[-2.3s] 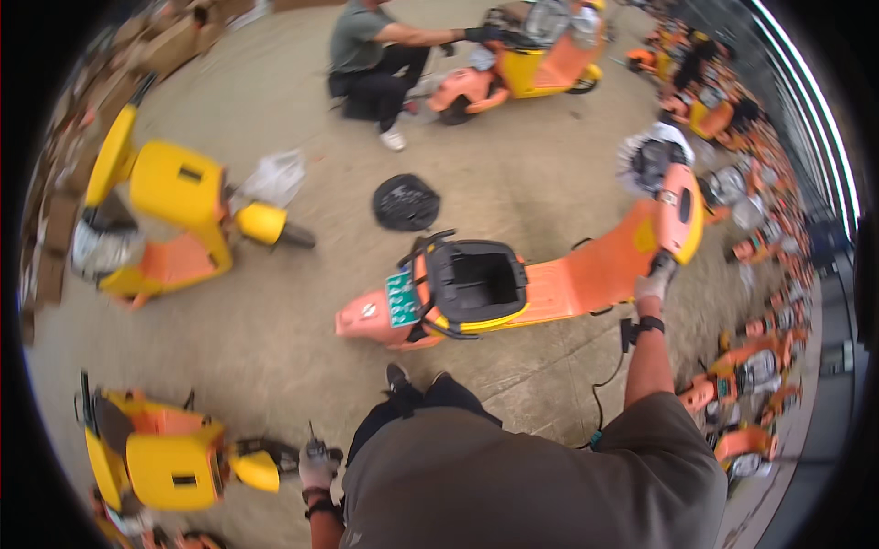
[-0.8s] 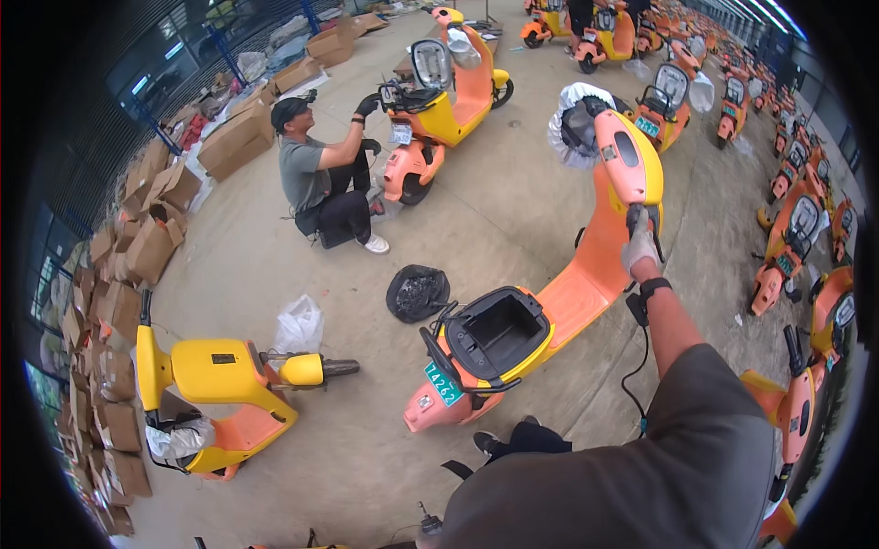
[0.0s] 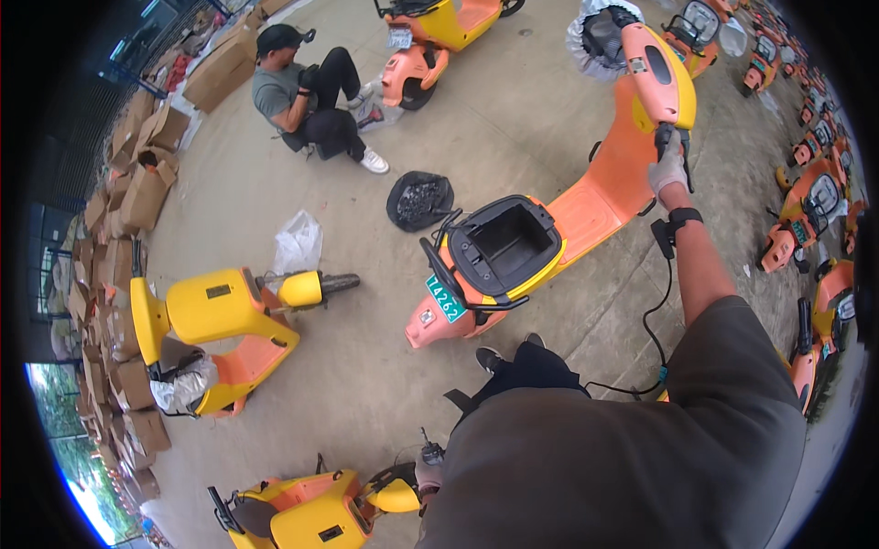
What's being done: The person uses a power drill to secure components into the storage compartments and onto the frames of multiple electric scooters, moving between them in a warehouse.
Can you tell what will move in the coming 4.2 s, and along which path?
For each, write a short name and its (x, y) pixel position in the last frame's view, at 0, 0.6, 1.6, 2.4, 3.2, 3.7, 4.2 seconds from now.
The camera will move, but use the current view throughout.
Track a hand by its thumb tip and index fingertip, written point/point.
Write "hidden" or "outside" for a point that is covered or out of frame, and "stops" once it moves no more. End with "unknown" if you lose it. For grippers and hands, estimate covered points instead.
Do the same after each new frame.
cordless power drill: (433, 454) (420, 455) (407, 421) (446, 285) (432, 276) hidden hidden
left hand: (445, 451)/(432, 451) (433, 455)/(423, 450) (420, 435)/(406, 416) (467, 294)/(465, 290) (450, 282)/(439, 279) (433, 276)/(434, 278) (416, 278)/(417, 273)
right hand: (658, 168)/(675, 133) (654, 159)/(676, 127) (657, 158)/(673, 122) (637, 184)/(660, 145) (619, 199)/(644, 159) (614, 193)/(635, 155) (614, 191)/(634, 148)

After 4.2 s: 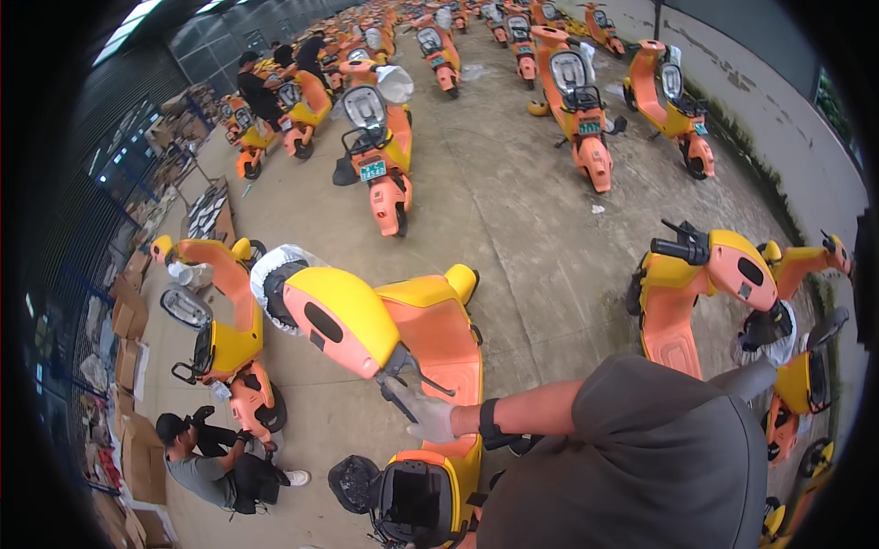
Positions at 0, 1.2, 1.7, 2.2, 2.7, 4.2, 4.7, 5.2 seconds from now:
cordless power drill: hidden (396, 546) (402, 542) (400, 545) (389, 483) (407, 443) (416, 469) (400, 531)
left hand: (401, 544)/(399, 540) (413, 538)/(410, 538) (415, 537)/(404, 541) (415, 539)/(403, 541) (406, 480)/(391, 482) (422, 447)/(407, 451) (435, 471)/(411, 472) (420, 535)/(386, 532)
right hand: (415, 428)/(391, 380) (426, 408)/(406, 359) (426, 400)/(405, 351) (424, 405)/(403, 354) (425, 406)/(405, 353) (431, 389)/(407, 339) (429, 381)/(403, 336) (426, 353)/(398, 314)

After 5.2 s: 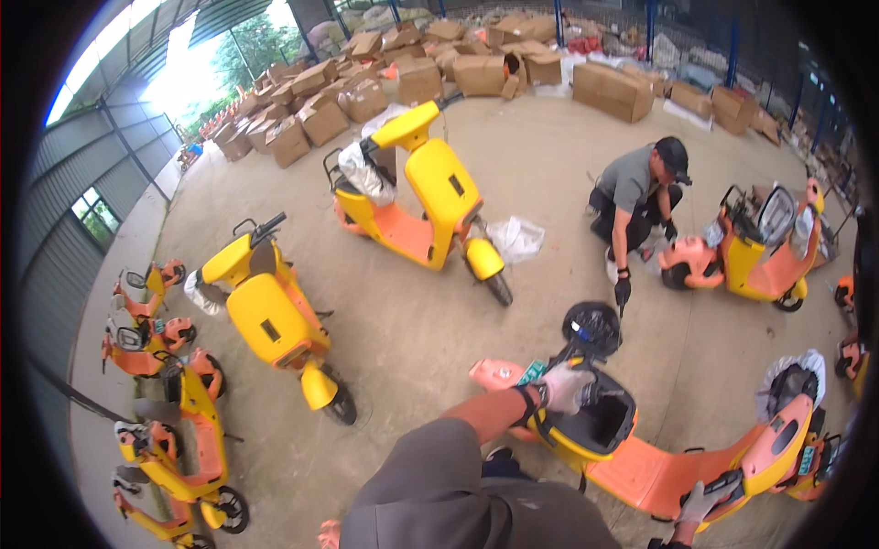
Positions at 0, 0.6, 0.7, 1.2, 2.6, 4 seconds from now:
left hand: (574, 408)/(592, 378) (582, 410)/(589, 397) (589, 407)/(597, 395) (586, 403)/(594, 391) (564, 400)/(578, 380) (562, 401)/(578, 377)
right hand: (701, 487)/(739, 478) (711, 495)/(742, 474) (716, 496)/(742, 476) (721, 492)/(738, 482) (696, 497)/(715, 482) (696, 493)/(716, 478)

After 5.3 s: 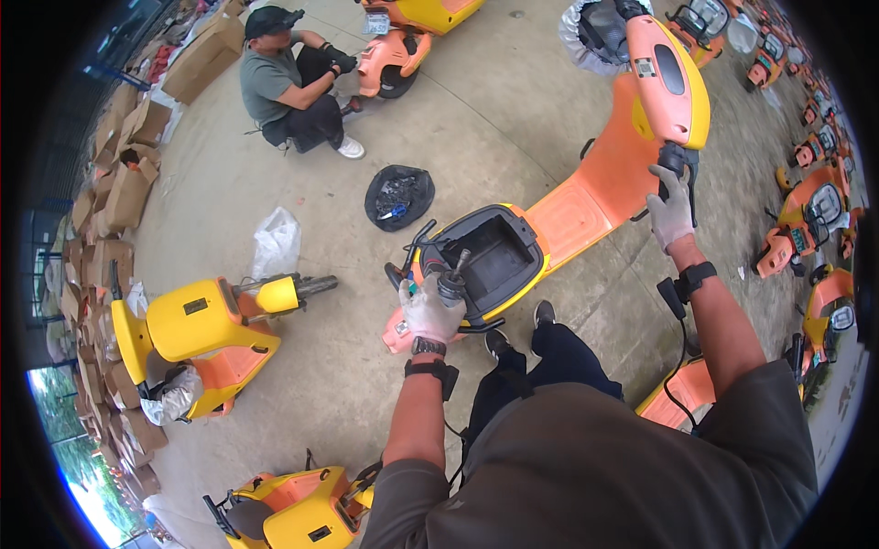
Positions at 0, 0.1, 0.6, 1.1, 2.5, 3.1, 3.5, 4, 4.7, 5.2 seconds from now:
cordless power drill: (448, 284) (449, 284) (448, 281) (481, 264) (435, 277) (431, 277) (426, 279) (430, 280) stops
left hand: (456, 300)/(440, 277) (456, 298)/(439, 276) (462, 296)/(439, 270) (495, 276)/(480, 262) (441, 297)/(426, 267) (440, 296)/(420, 270) (433, 297)/(417, 276) (440, 295)/(423, 278) (443, 301)/(427, 270) (444, 299)/(429, 277)
right hand: (656, 198)/(654, 168) (656, 199)/(654, 170) (656, 195)/(654, 167) (660, 205)/(659, 175) (654, 200)/(653, 170) (654, 204)/(653, 175) (665, 200)/(659, 172) (636, 112)/(642, 78) (656, 109)/(657, 72) (662, 106)/(664, 74)

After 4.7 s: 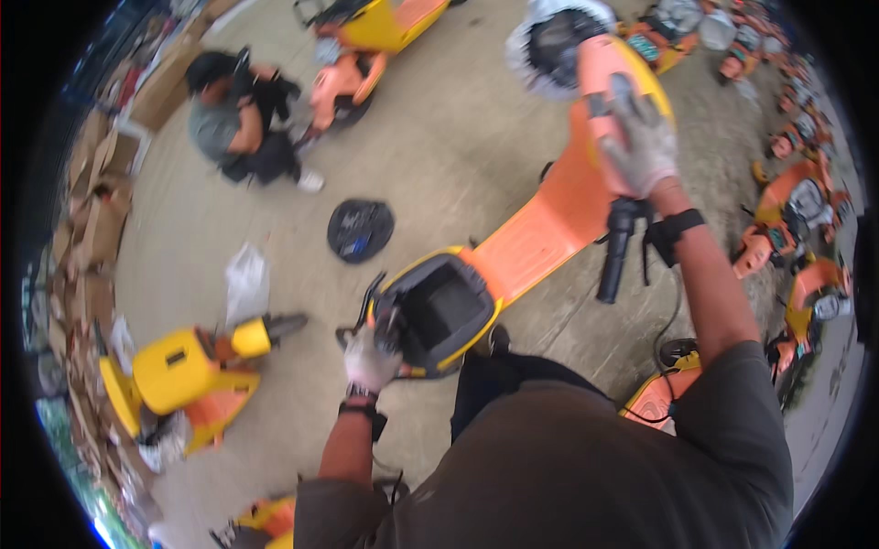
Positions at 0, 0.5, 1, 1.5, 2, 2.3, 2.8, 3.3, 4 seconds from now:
cordless power drill: (386, 334) (385, 333) (385, 328) (392, 327) (391, 327) (391, 334) (385, 331) (382, 334) (440, 294)
left hand: (394, 352)/(376, 323) (395, 351)/(378, 331) (394, 352)/(377, 330) (400, 344)/(384, 323) (404, 344)/(389, 326) (400, 348)/(385, 327) (394, 349)/(375, 326) (393, 351)/(373, 325) (446, 304)/(440, 284)
right hand: (609, 139)/(610, 97) (617, 133)/(619, 97) (616, 131)/(614, 95) (627, 123)/(624, 91) (626, 127)/(622, 93) (623, 138)/(624, 101) (616, 126)/(618, 91) unknown

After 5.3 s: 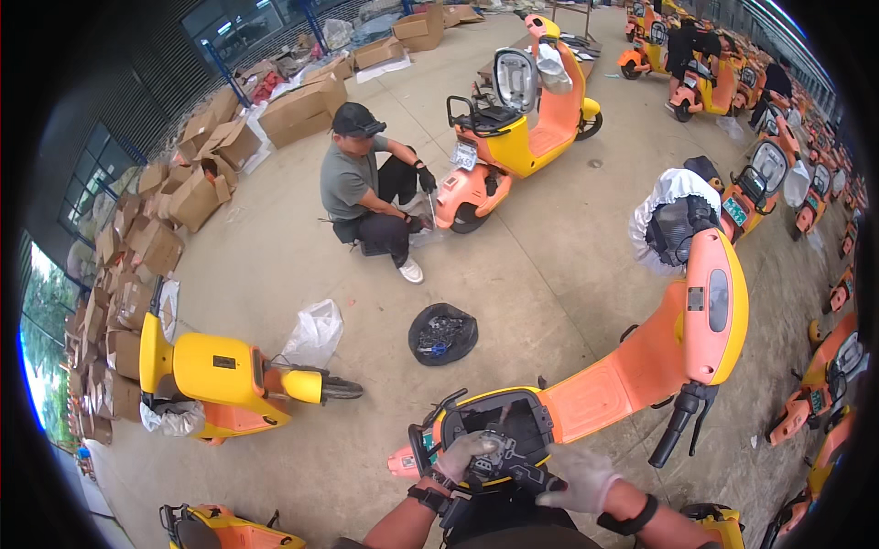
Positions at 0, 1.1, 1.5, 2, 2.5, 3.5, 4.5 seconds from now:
cordless power drill: (500, 461) (493, 405) (502, 413) (503, 414) (504, 413) (518, 415) (474, 515)
left hand: (490, 443)/(502, 438) (496, 436)/(481, 424) (503, 441)/(496, 429) (500, 438)/(495, 428) (507, 435)/(497, 426) (510, 437)/(508, 435) (489, 537)/(469, 531)
right hand: (553, 488)/(560, 443) (654, 402)/(659, 387) (654, 412)/(657, 399) (653, 411)/(655, 396) (662, 407)/(659, 396) (674, 408)/(674, 394) (631, 408)/(633, 402)

